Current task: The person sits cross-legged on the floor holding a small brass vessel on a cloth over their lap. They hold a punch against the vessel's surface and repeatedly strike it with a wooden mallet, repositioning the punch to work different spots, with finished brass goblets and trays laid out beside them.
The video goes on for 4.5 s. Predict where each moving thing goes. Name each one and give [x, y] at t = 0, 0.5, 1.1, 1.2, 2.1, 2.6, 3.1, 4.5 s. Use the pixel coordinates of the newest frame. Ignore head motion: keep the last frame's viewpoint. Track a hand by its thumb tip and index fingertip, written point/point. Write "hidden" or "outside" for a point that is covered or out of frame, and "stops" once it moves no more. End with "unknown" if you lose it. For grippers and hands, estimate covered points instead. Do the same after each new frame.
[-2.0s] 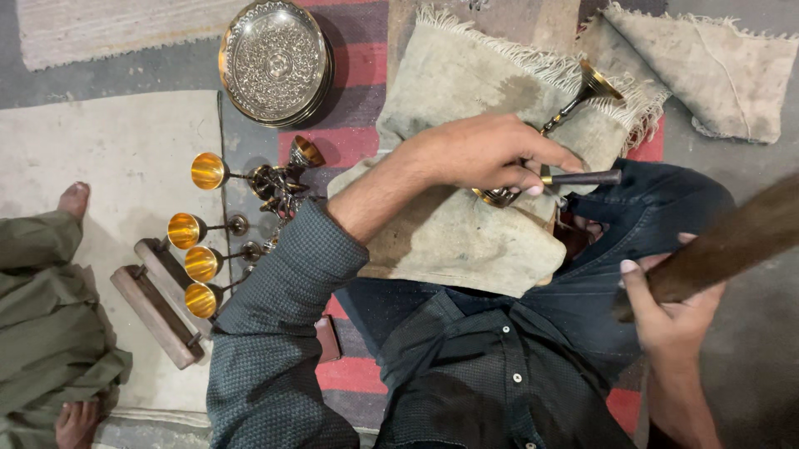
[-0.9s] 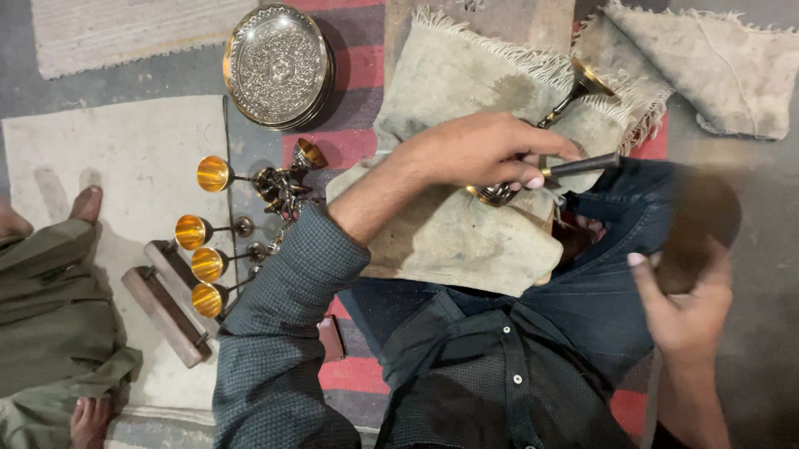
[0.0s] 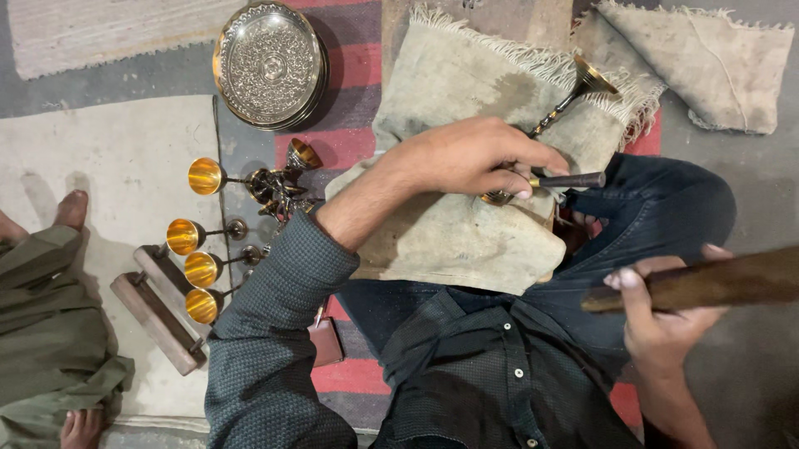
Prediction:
wooden mallet stick: [705, 284] [646, 228] [679, 237] [642, 234] [636, 182] [628, 162] [688, 162] [651, 145]
dark-handled metal punch: [556, 182] [558, 184] [558, 184] [558, 184] [534, 157] [526, 161] [529, 161] [492, 127]
left hand: [530, 198]/[567, 168] [533, 199]/[572, 176] [531, 197]/[571, 175] [529, 197]/[570, 175] [517, 183]/[537, 138] [512, 185]/[531, 143] [510, 186]/[531, 146] [501, 165]/[495, 116]
right hand: [615, 269]/[673, 245] [624, 266]/[668, 249] [634, 266]/[671, 254] [634, 267]/[674, 252] [623, 226]/[666, 196] [629, 193]/[662, 154] [632, 198]/[656, 182] [636, 190]/[669, 149]

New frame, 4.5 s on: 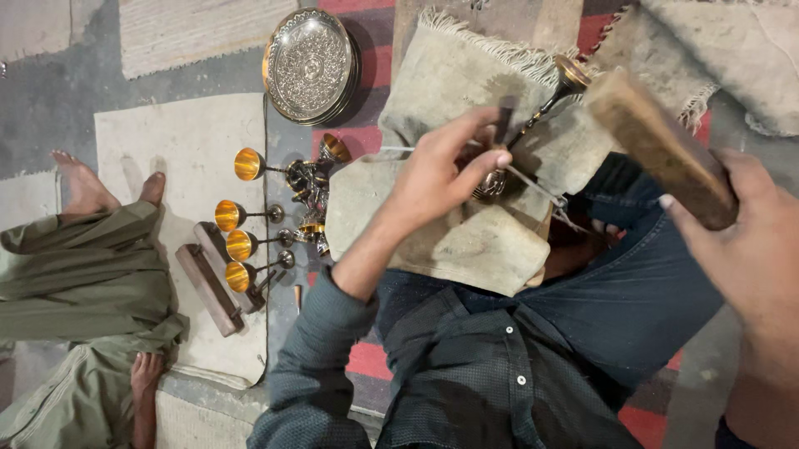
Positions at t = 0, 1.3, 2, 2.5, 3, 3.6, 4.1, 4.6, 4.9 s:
wooden mallet stick: [662, 150] [641, 152] [634, 154] [714, 136] [693, 221] [591, 334] [591, 334] [631, 341] outside
dark-handled metal punch: [502, 127] [500, 166] [502, 167] [508, 159] [380, 168] [373, 189] [385, 189] [555, 119] [562, 133]
left hand: [509, 166]/[506, 116] [504, 181]/[498, 151] [506, 183]/[505, 148] [506, 180]/[501, 150] [415, 175]/[395, 159] [399, 204]/[380, 183] [412, 212]/[398, 181] [534, 154]/[564, 106] [535, 165]/[571, 122]
right hand: [666, 200]/[705, 156] [686, 176]/[699, 112] [700, 183]/[699, 130] [725, 149]/[725, 107] [701, 274]/[740, 234] [633, 167]/[662, 121] [618, 100]/[648, 91] [653, 380]/[675, 355] [730, 347]/[776, 340]

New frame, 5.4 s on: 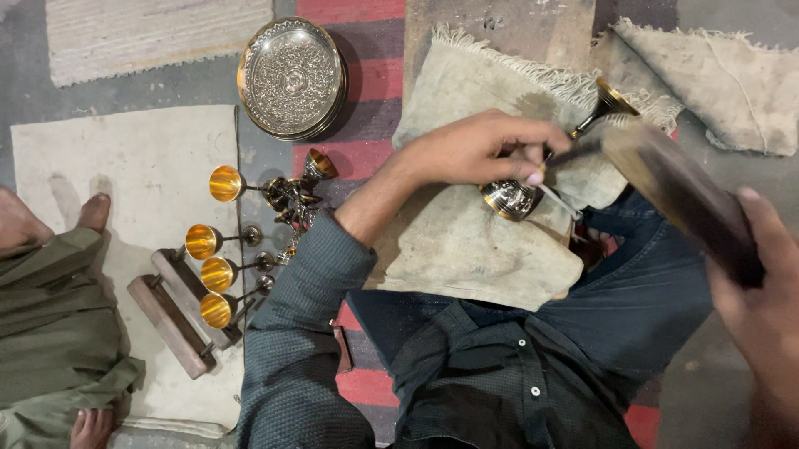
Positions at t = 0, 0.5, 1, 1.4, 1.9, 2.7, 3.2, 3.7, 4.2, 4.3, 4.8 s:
wooden mallet stick: [687, 202] [673, 259] [649, 241] [647, 240] [687, 246] [707, 258] [655, 231] [643, 187] [644, 164] [645, 165] [629, 161]
dark-handled metal punch: [564, 157] [574, 195] [572, 195] [572, 196] [570, 197] [567, 196] [564, 167] [513, 166] [502, 173] stops
left hand: [544, 181]/[575, 148] [550, 216]/[582, 187] [550, 210]/[582, 185] [547, 211]/[580, 189] [544, 211]/[577, 191] [545, 210]/[580, 186] [545, 183]/[566, 152] [518, 188]/[506, 154] [510, 187]/[496, 167] [511, 188]/[496, 168] [513, 188]/[502, 165]
right hand: [708, 260]/[752, 217] [625, 312]/[664, 284] [622, 275]/[675, 250] [624, 280]/[667, 260] [623, 278]/[664, 261] [631, 277]/[687, 250] [628, 276]/[680, 240] [668, 232]/[689, 199] [691, 204]/[684, 148] [680, 196]/[682, 142] [684, 192]/[679, 135]

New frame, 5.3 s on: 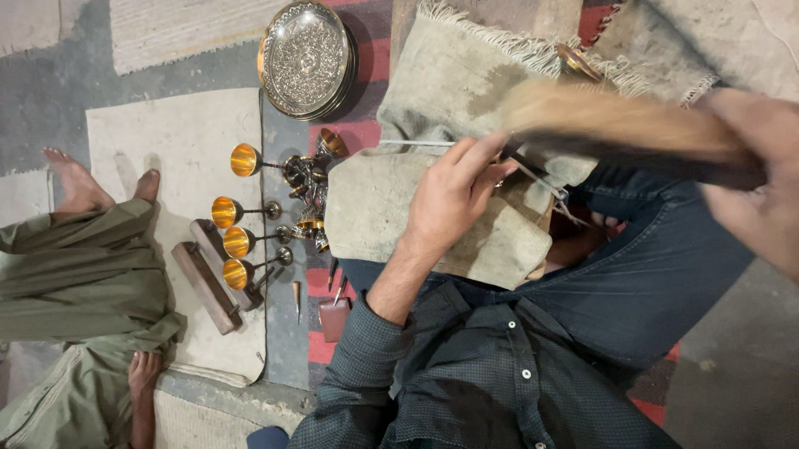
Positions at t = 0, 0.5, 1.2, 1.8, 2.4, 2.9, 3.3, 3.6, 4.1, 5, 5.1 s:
wooden mallet stick: [637, 135] [637, 142] [631, 186] [620, 40] [708, 218] [687, 229] [684, 239] [675, 213] [683, 167] [707, 169] [687, 172]
dark-handled metal punch: [503, 152] [508, 157] [496, 180] [400, 159] [566, 157] [572, 172] [575, 148] [556, 142] [554, 140] [538, 136] [535, 137]
left hand: [509, 170]/[502, 139] [509, 171]/[511, 134] [492, 182]/[492, 166] [433, 179]/[415, 147] [539, 179]/[580, 139] [543, 189]/[586, 160] [547, 177]/[580, 141] [539, 172]/[564, 125] [536, 172]/[561, 124] [528, 170]/[542, 119] [525, 172]/[540, 123]
right hand: [690, 172]/[706, 105] [713, 174]/[713, 121] [724, 220]/[720, 158] [589, 82]/[631, 41] [636, 271]/[681, 235] [631, 264]/[679, 244] [647, 279]/[703, 244] [657, 269]/[706, 218] [680, 225]/[714, 181] [685, 225]/[726, 159] [682, 225]/[726, 164]

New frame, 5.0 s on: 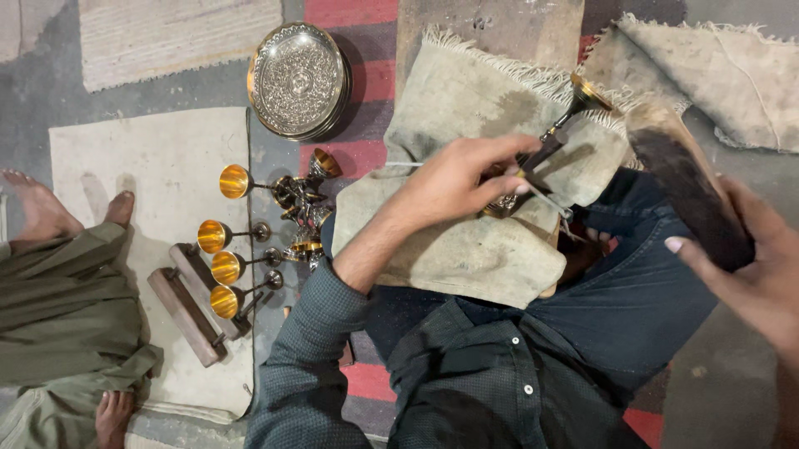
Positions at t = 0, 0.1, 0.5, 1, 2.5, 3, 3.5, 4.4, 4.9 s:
wooden mallet stick: [689, 187] [670, 190] [743, 167] [695, 161] [675, 187] [745, 249] [678, 208] [700, 223] [723, 210]
dark-handled metal punch: [537, 157] [534, 159] [544, 164] [547, 166] [555, 164] [553, 182] [558, 185] [561, 187] [561, 180]
left hand: [528, 190]/[540, 142] [525, 192]/[538, 145] [529, 193]/[545, 150] [531, 194]/[549, 151] [535, 189]/[557, 148] [530, 206]/[563, 168] [537, 206]/[573, 171] [534, 205]/[572, 176] [536, 200]/[571, 168]
right hand: [672, 239]/[706, 178] [669, 240]/[705, 183] [673, 224]/[693, 200] [673, 215]/[698, 187] [703, 240]/[725, 205] [674, 247]/[712, 226] [669, 244]/[713, 217] [678, 261]/[711, 227] [692, 254]/[720, 250]

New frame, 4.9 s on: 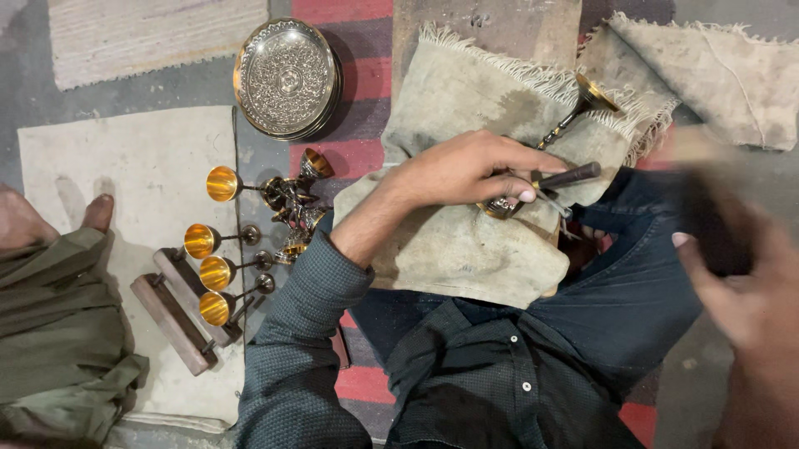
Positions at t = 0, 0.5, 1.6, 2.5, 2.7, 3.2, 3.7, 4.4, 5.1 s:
wooden mallet stick: [712, 206] [668, 198] [690, 137] [674, 202] [681, 225] [683, 199] [651, 206] [718, 202] [684, 206]
dark-handled metal punch: [558, 178] [526, 153] [533, 161] [531, 143] [562, 153] [570, 165] stops
left hand: [533, 199]/[568, 167] [514, 191]/[526, 146] [519, 192]/[533, 146] [527, 180]/[540, 132] [546, 182]/[571, 136] [546, 189]/[584, 153] [541, 193]/[581, 160] [541, 196]/[586, 161] [541, 198]/[586, 166]
right hand: [682, 250]/[709, 245] [653, 243]/[708, 191] [679, 195]/[693, 184] [679, 257]/[707, 213] [645, 275]/[673, 247] [630, 248]/[676, 210] [636, 248]/[672, 206] [642, 247]/[677, 217] [659, 252]/[691, 233]

